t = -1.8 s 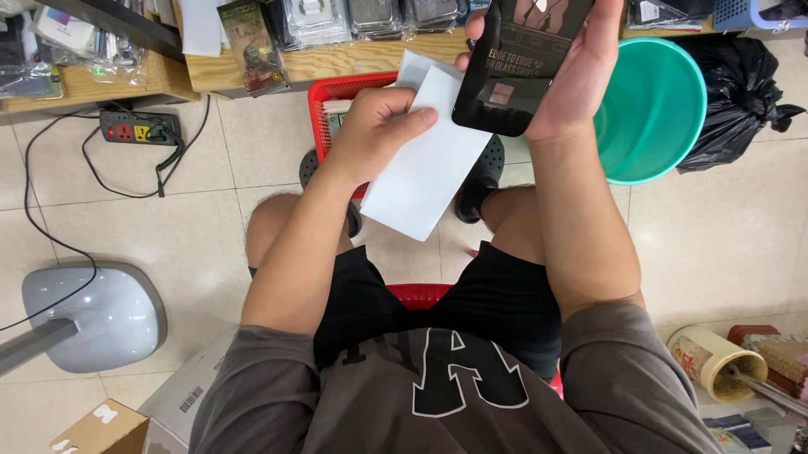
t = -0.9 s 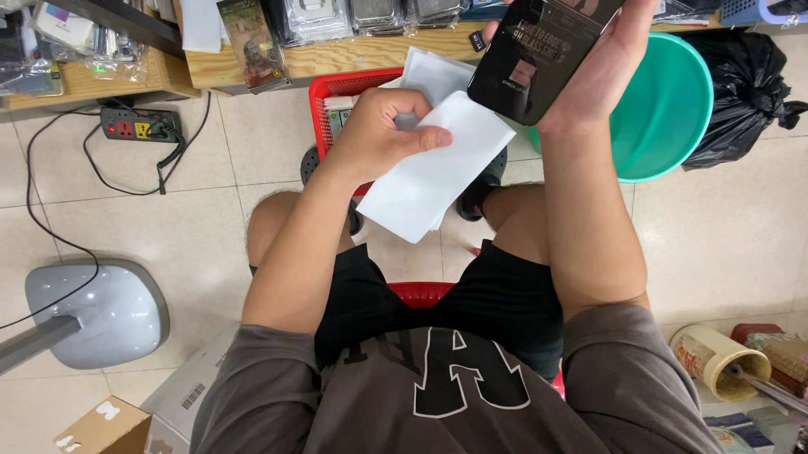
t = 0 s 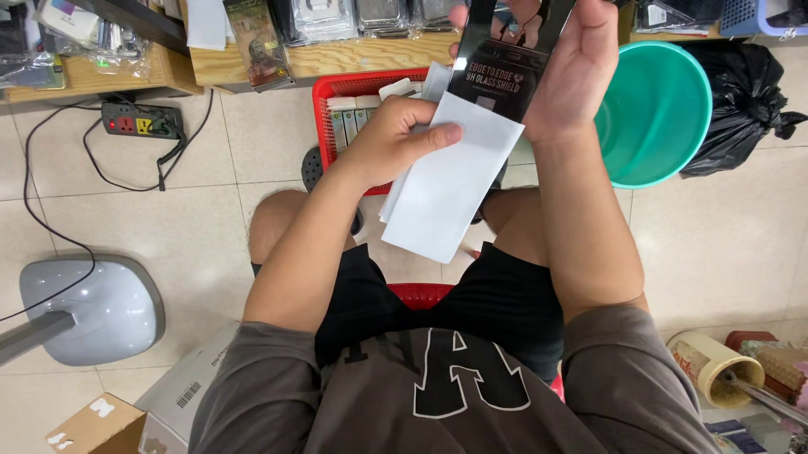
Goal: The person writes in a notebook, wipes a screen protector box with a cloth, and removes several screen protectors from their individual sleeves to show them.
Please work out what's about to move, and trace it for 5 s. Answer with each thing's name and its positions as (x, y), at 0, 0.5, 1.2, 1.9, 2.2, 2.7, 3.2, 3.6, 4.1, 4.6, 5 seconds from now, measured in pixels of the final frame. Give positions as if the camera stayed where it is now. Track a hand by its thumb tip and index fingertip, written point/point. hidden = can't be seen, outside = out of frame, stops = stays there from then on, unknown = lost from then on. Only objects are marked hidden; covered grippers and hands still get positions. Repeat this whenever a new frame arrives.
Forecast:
black glass screen protector: (505, 53) (466, 74) hidden hidden hidden hidden hidden hidden hidden hidden hidden
white protector sleeve: (452, 178) (444, 153) (410, 119) (454, 52) (421, 132) (405, 147) (374, 175) stops
stack of white protector sleeves: (407, 170) (404, 126) (387, 24) (360, 61) (368, 67) (370, 74) (346, 71) (348, 48) (389, 69) (404, 99) (404, 102)
white protector sleeve: hidden hidden hidden hidden hidden hidden (379, 44) (425, 3) (460, 14) (478, 28) (489, 41)
left hand: (458, 130)/(457, 145) (444, 104)/(453, 109) (403, 65)/(415, 66) (320, 42)/(321, 31) (330, 28)/(323, 13) (339, 34)/(314, 11) (361, 29)/outside (313, 34)/outside (451, 121)/(416, 59) (443, 123)/(427, 83) (440, 127)/(423, 105)
right hand: outside (570, 0)/outside (464, 45)/(449, 11) (488, 27)/(490, 25) (451, 110)/(444, 100) (431, 95)/(442, 83) (401, 74)/(416, 71) (443, 44)/(444, 29) (470, 47)/(476, 30) (483, 77)/(478, 48) (484, 44)/(495, 13)

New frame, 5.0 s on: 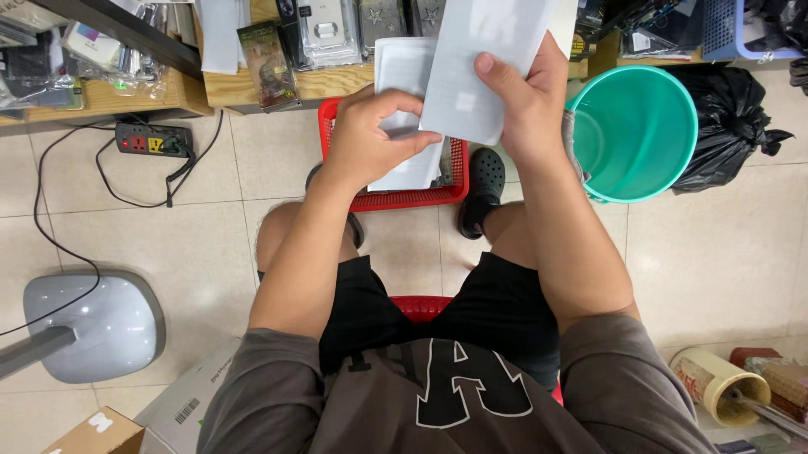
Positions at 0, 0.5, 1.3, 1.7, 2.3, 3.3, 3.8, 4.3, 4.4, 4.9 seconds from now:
stack of white protector sleeves: (407, 113) (426, 145) (417, 110) (429, 165) (429, 218) (411, 231) (409, 235) (435, 250) (446, 249) (519, 235)
white protector sleeve: (485, 57) (515, 78) (512, 84) (498, 87) (498, 114) (490, 151) (464, 168) (467, 183) (463, 185) (476, 187)
black glass screen protector: hidden hidden hidden hidden (555, 34) (539, 67) (622, 71) (487, 137) (483, 141) (469, 151)
left hand: (441, 137)/(424, 116) (459, 165)/(435, 154) (466, 155)/(426, 139) (460, 164)/(415, 158) (457, 163)/(434, 179) (450, 187)/(421, 198) (436, 194)/(454, 189) (429, 181)/(469, 165) (424, 141)/(467, 132) (423, 131)/(505, 133)
right hand: (480, 58)/(490, 32) (577, 43)/(490, 15) (559, 56)/(470, 52) (536, 70)/(447, 76) (614, 33)/(495, 29) (657, 41)/(555, 7) (691, 79)/(704, 20) (572, 38)/(482, 44) (571, 43)/(480, 47) (557, 83)/(479, 63)

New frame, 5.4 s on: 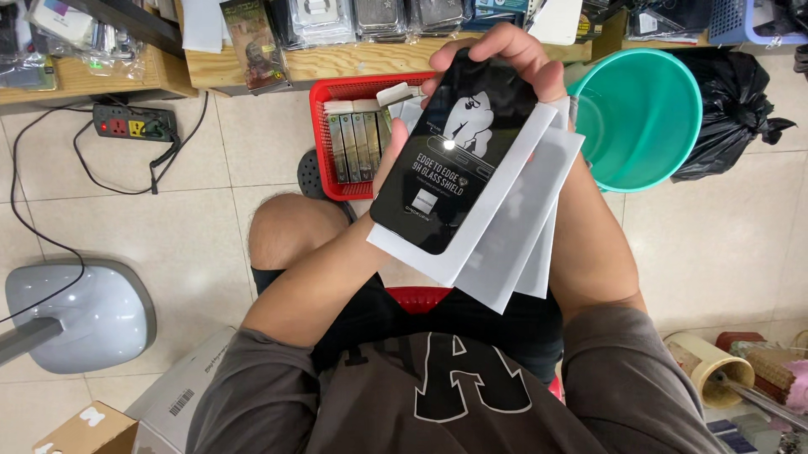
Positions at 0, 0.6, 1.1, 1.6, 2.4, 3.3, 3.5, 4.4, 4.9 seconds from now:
stack of white protector sleeves: (520, 227) (501, 181) (440, 156) (410, 159) (426, 173) (408, 194) (407, 197) (411, 226) (421, 223)
white protector sleeve: (465, 183) (449, 148) (431, 113) (397, 95) (442, 133) (413, 119) (416, 117) (450, 148) (433, 142)
black glass screen protector: (454, 151) (441, 137) (429, 106) (382, 80) (439, 118) (404, 95) (406, 96) (449, 137) (435, 119)
left hand: (423, 127)/(473, 120) (403, 109)/(450, 98) (386, 101)/(411, 119) (334, 72)/(359, 74) (390, 106)/(410, 101) (347, 81)/(376, 81) (353, 80)/(374, 88) (415, 119)/(393, 142) (386, 101)/(410, 106)
right hand: (549, 68)/(475, 61) (549, 14)/(456, 25) (487, 81)/(483, 4) (433, 193)/(387, 122) (467, 116)/(448, 28) (428, 248)/(376, 172) (450, 253)/(387, 189) unknown

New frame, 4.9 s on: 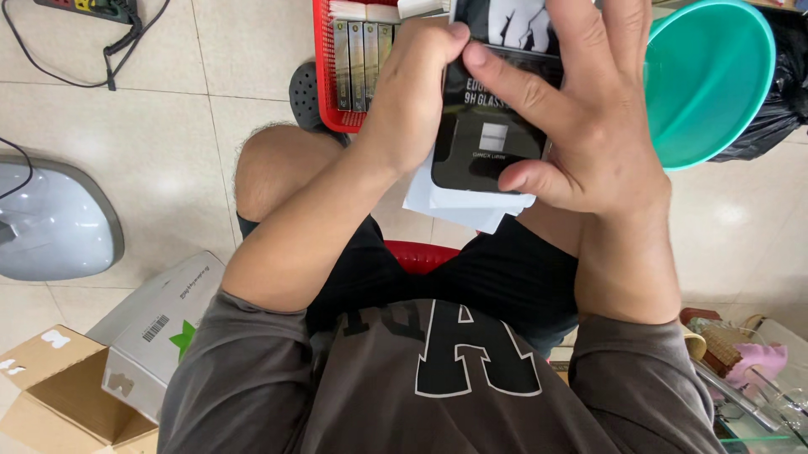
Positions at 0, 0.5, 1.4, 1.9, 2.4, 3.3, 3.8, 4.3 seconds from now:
stack of white protector sleeves: (457, 202) (452, 204) (466, 163) (455, 162) (443, 161) (477, 186) (479, 188) (483, 190)
white protector sleeve: (492, 101) (496, 96) (469, 83) (472, 75) (477, 64) (513, 69) (513, 70) (519, 66)
black glass screen protector: (502, 69) (503, 69) (473, 29) (473, 32) (473, 37) (512, 50) (512, 66) (523, 66)
left hand: (444, 33)/(469, 42) (445, 51)/(468, 43) (382, 3)/(407, 25) unknown
right hand: (514, 183)/(468, 53) (472, 230)/(439, 91) (477, 210)/(445, 110) (458, 209)/(426, 131) (493, 202)/(457, 138) (531, 171)/(473, 88) (523, 169)/(464, 77) (531, 173)/(492, 56)

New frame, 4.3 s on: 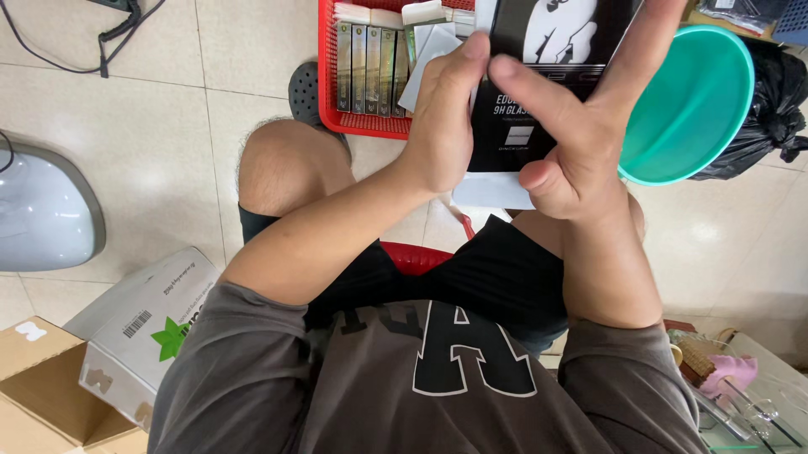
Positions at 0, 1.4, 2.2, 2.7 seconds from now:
stack of white protector sleeves: (495, 187) (472, 56) (481, 35) (496, 61)
white protector sleeve: (537, 69) (513, 51) (519, 25) (529, 37)
black glass screen protector: (540, 69) (555, 46) (729, 71) (675, 85)
left hand: (486, 38)/(502, 89) (520, 15)/(502, 66) outside/(488, 21) (504, 2)/(496, 48)
right hand: (538, 174)/(504, 61) (486, 68)/outside outside/(791, 18) (796, 32)/(743, 13)

